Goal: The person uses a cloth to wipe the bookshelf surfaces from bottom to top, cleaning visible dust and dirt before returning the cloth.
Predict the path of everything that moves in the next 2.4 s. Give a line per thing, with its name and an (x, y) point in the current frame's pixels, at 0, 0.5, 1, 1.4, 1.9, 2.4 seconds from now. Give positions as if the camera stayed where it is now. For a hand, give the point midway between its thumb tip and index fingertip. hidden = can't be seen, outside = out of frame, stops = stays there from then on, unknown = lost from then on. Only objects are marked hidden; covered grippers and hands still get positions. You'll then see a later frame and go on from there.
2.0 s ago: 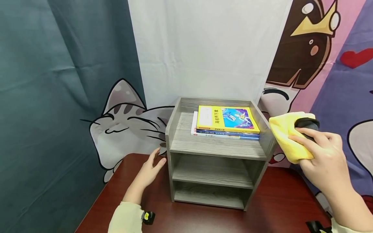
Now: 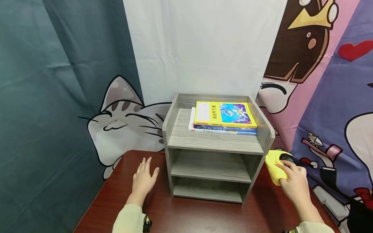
yellow cleaning cloth: (276, 165) (270, 171) (268, 175) (265, 178) (261, 185) hidden
right hand: (281, 173) (274, 179) (271, 184) (267, 185) (262, 191) unknown

